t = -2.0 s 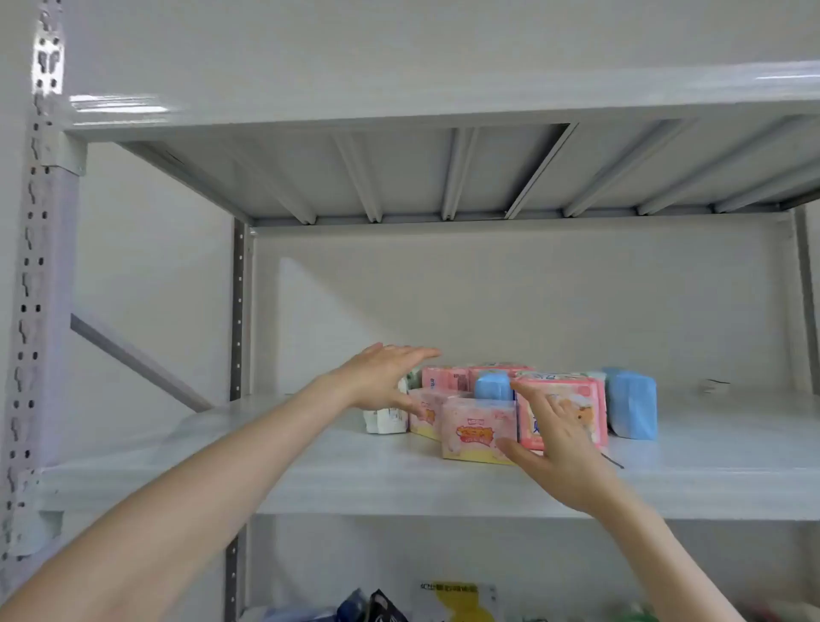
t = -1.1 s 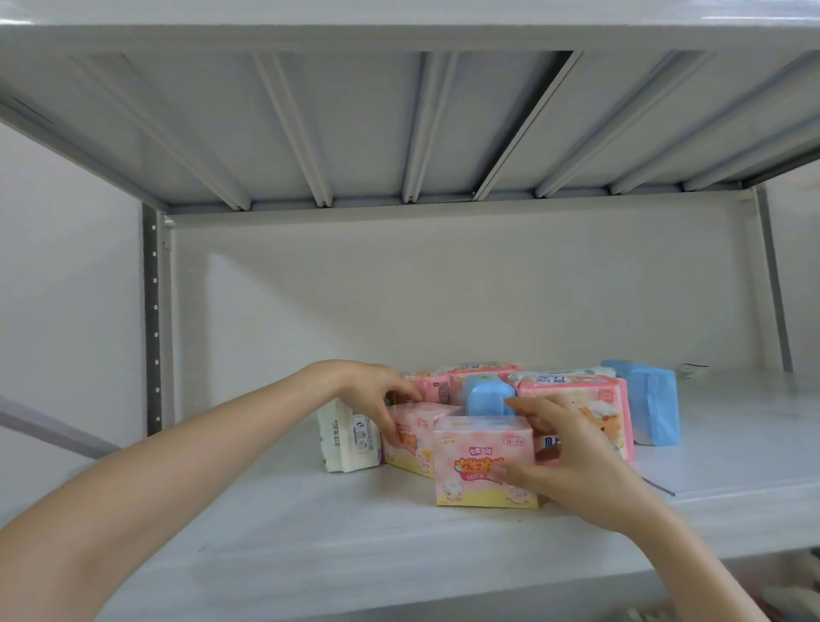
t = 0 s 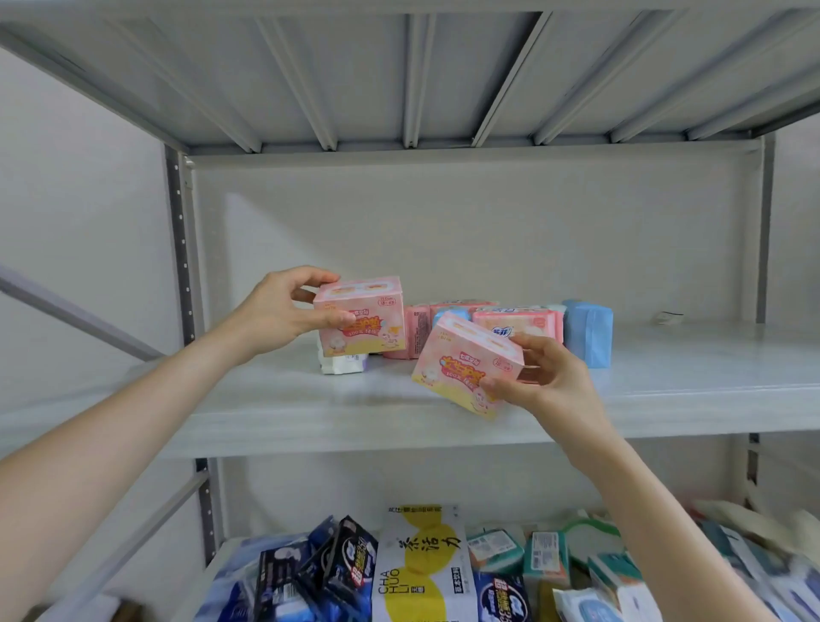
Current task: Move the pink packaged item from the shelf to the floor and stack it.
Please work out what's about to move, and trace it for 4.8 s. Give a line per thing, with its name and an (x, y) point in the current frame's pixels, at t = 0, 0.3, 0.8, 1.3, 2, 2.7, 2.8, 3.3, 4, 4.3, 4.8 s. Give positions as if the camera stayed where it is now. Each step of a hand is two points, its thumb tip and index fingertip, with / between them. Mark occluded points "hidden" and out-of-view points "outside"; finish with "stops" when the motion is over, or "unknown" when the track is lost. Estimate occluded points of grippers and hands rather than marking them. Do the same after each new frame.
small pink and yellow box: (361, 317) (366, 378) (446, 612) outside outside outside outside outside outside outside outside
small pink and yellow box: (468, 364) (495, 416) outside outside outside outside outside outside outside outside outside
left hand: (352, 316)/(345, 279) (357, 373)/(350, 329) (426, 600)/(387, 480) outside outside outside outside outside outside outside outside
right hand: (482, 387)/(504, 344) (511, 437)/(536, 381) outside/(627, 561) outside outside outside outside outside outside outside outside

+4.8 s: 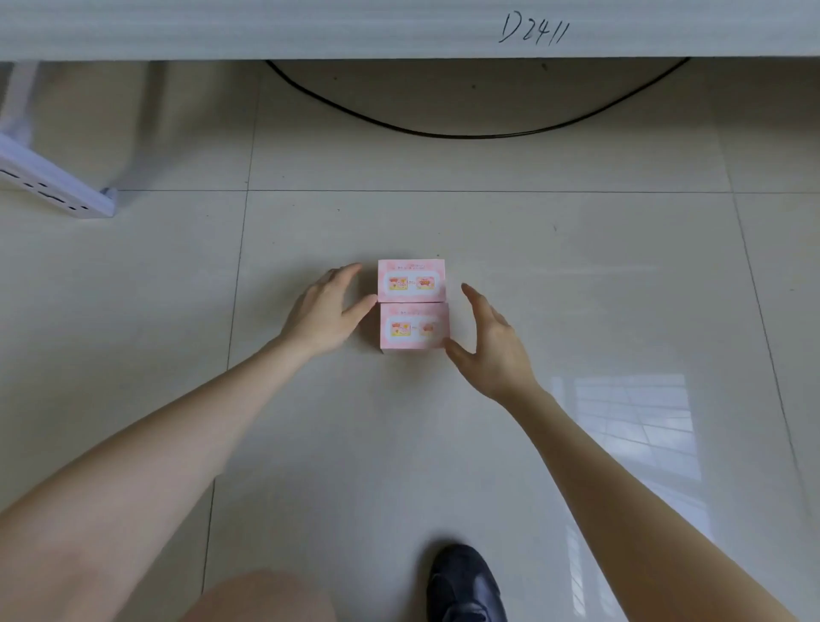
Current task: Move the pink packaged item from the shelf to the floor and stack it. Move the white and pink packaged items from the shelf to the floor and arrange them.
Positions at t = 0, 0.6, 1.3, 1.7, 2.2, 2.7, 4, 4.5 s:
left hand: (371, 296)/(356, 267) (318, 372)/(317, 285) unknown
right hand: (444, 338)/(469, 284) (508, 387)/(518, 279) unknown

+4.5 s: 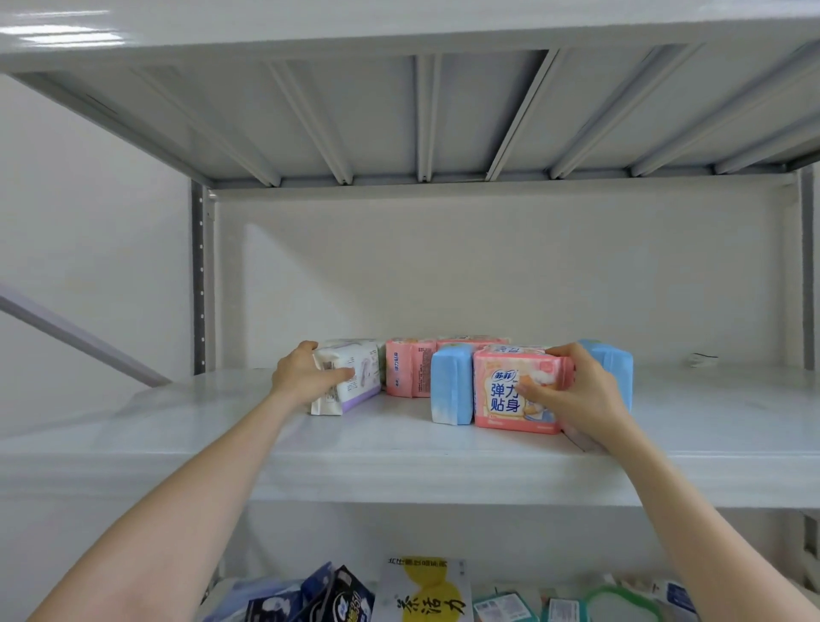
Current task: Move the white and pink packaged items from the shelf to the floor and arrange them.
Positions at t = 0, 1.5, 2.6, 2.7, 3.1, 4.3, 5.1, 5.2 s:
white and purple pad pack: (346, 376) (325, 422) outside hidden hidden outside outside outside
pink pad pack with bear: (519, 389) (481, 416) hidden hidden hidden outside outside outside
left hand: (352, 371)/(314, 346) (294, 445)/(287, 393) unknown
right hand: (517, 384)/(544, 357) (474, 436)/(514, 390) unknown

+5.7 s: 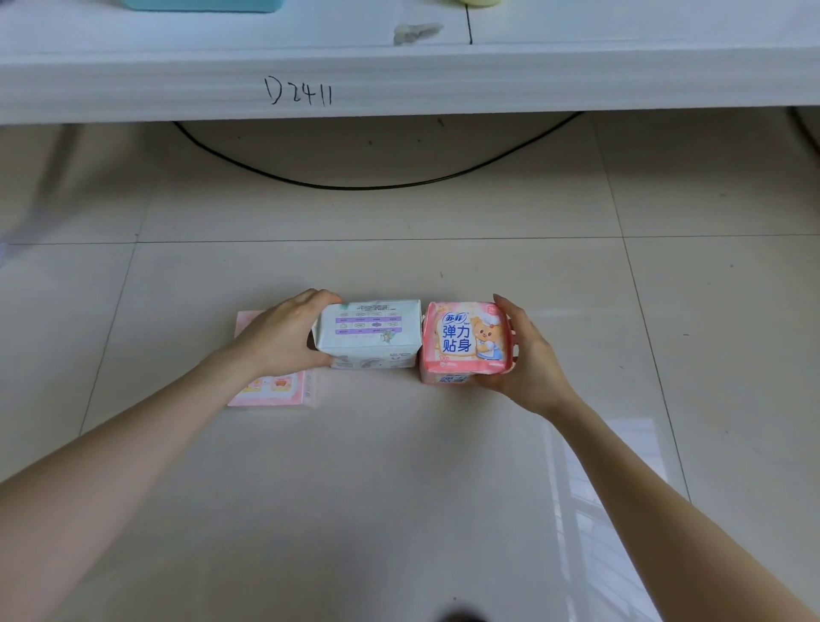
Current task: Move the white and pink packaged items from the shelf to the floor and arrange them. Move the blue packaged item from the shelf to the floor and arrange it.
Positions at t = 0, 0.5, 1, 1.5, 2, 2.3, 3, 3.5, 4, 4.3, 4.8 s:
left hand: (335, 359)/(341, 306) (321, 379)/(321, 304) (184, 516)/(221, 213) unknown
right hand: (468, 381)/(495, 301) (524, 397)/(533, 312) outside unknown

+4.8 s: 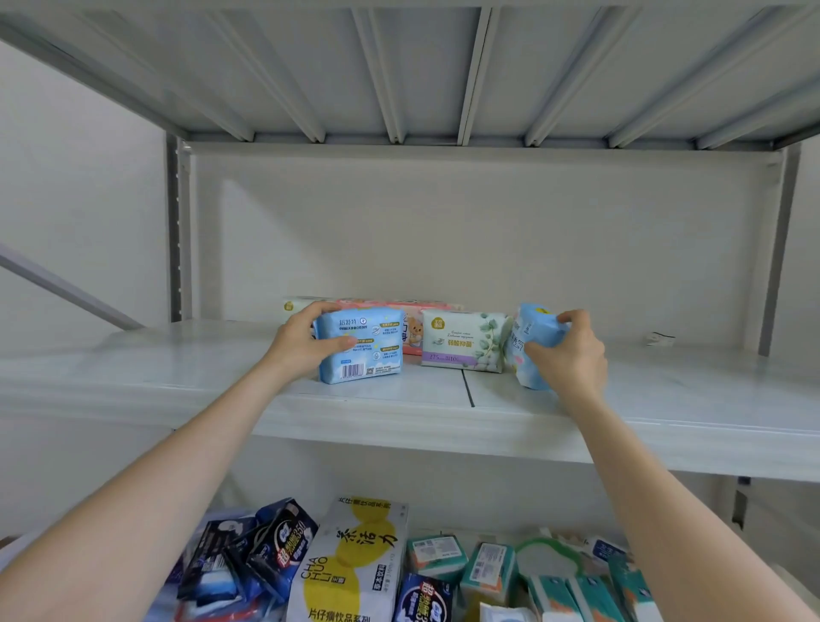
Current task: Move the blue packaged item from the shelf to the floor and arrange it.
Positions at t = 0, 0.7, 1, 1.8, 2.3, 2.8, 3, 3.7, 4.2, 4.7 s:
blue pad pack: (361, 344) (363, 349) (365, 386) outside outside outside outside outside outside outside
blue pad pack: (537, 344) (546, 349) (556, 404) outside hidden outside outside outside outside outside
left hand: (355, 338)/(344, 308) (348, 355)/(328, 327) (347, 395)/(322, 365) outside outside outside outside outside outside outside
right hand: (530, 346)/(558, 322) (555, 368)/(577, 345) (571, 432)/(594, 404) outside unknown

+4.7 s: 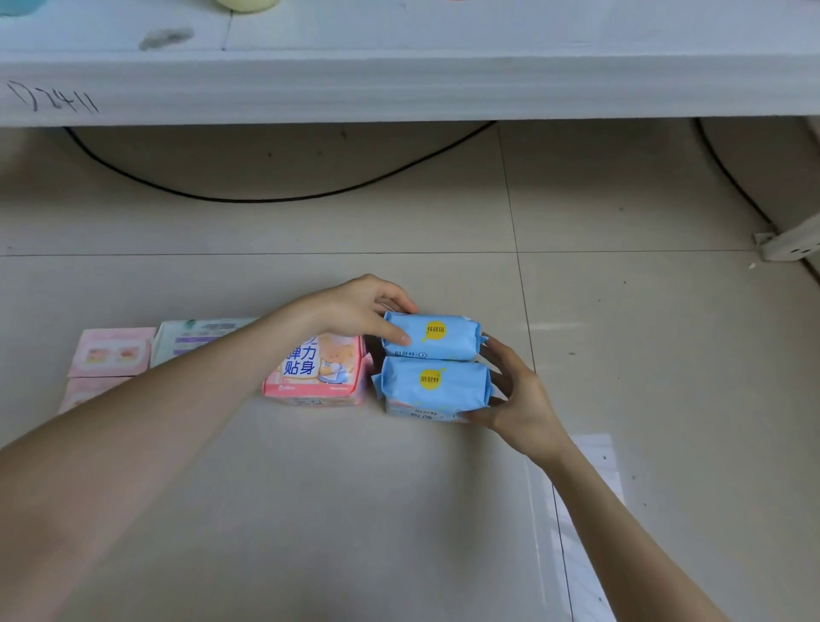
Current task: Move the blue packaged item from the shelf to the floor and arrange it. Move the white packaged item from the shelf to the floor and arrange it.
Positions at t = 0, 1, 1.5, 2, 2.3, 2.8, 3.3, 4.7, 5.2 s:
left hand: (405, 342)/(414, 316) (395, 328)/(392, 299) (336, 393)/(345, 319) unknown
right hand: (453, 413)/(474, 339) (480, 404)/(499, 344) (520, 438)/(534, 329) unknown

